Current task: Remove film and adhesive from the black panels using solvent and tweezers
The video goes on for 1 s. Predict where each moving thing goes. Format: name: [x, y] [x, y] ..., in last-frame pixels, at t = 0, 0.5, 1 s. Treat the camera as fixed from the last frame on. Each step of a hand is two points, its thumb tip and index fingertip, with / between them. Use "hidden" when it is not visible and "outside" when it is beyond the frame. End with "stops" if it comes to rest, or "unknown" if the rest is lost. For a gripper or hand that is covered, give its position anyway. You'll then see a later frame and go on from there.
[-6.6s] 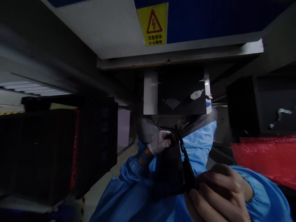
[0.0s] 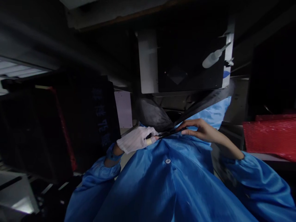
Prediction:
black panel: [167, 133] [175, 144] [178, 154]
left hand: [156, 136]/[156, 136] [165, 144]/[170, 140] [172, 150]/[170, 156]
right hand: [181, 135]/[175, 131] [181, 148]/[173, 144] [179, 160]/[170, 155]

